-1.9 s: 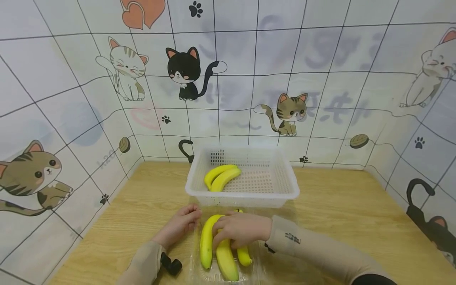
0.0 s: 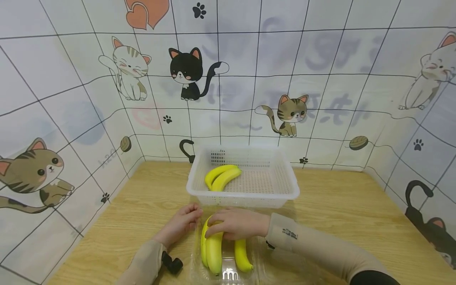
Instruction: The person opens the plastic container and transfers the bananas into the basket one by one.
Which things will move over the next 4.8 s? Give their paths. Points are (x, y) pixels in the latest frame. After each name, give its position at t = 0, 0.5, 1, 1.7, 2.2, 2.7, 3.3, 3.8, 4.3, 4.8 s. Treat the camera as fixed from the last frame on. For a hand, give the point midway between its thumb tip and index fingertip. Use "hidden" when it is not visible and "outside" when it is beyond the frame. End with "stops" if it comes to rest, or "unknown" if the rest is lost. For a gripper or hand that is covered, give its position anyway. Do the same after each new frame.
yellow banana: (215, 247) (213, 244) (214, 241) (214, 237) (215, 235) (216, 235) (217, 227) (219, 216) (221, 199) (225, 186)
right hand: (217, 235) (216, 233) (218, 231) (218, 228) (219, 226) (220, 227) (221, 220) (222, 210) (226, 196) (230, 184)

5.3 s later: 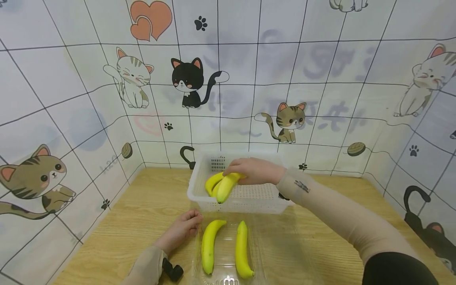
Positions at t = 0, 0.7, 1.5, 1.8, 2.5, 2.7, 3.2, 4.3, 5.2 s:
yellow banana: (229, 182) (231, 179) (229, 180) (229, 182) (230, 186) (230, 186) (234, 189) stops
right hand: (234, 181) (236, 177) (234, 179) (234, 181) (234, 186) (234, 188) (236, 191) (234, 192) (237, 188)

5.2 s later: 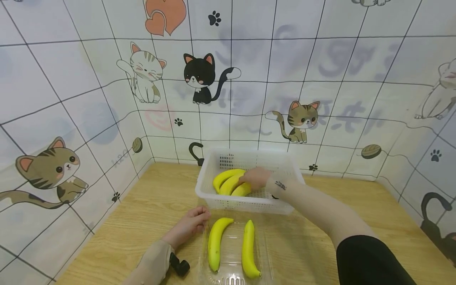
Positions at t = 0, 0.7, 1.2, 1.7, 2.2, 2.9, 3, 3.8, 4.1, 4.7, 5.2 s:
right hand: (246, 187) (253, 183) (251, 183) (250, 183) (250, 180) (243, 178) (242, 179) (223, 216) (220, 231) (220, 241) (219, 241)

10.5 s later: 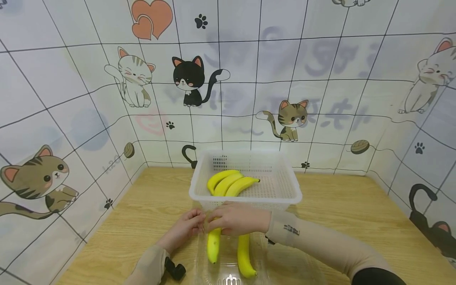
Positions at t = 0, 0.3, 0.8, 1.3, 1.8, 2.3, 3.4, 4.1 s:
yellow banana: (214, 234) (215, 232) (213, 230) (213, 222) (216, 211) (219, 203) (231, 186) (237, 180)
right hand: (216, 231) (216, 230) (214, 228) (215, 219) (219, 211) (222, 205) (234, 187) (241, 180)

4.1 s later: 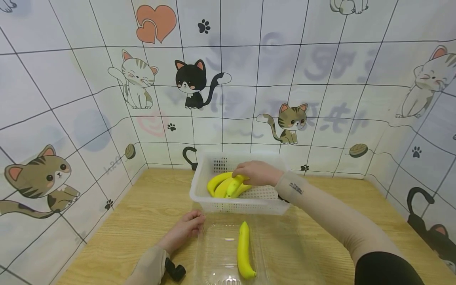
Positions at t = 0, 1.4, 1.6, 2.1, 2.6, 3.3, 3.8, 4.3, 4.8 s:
yellow banana: (237, 181) (240, 185) (242, 187) (246, 189) (248, 190) stops
right hand: (242, 182) (243, 186) (245, 188) (248, 190) (249, 192) (249, 194) (249, 193) (250, 183) (243, 197)

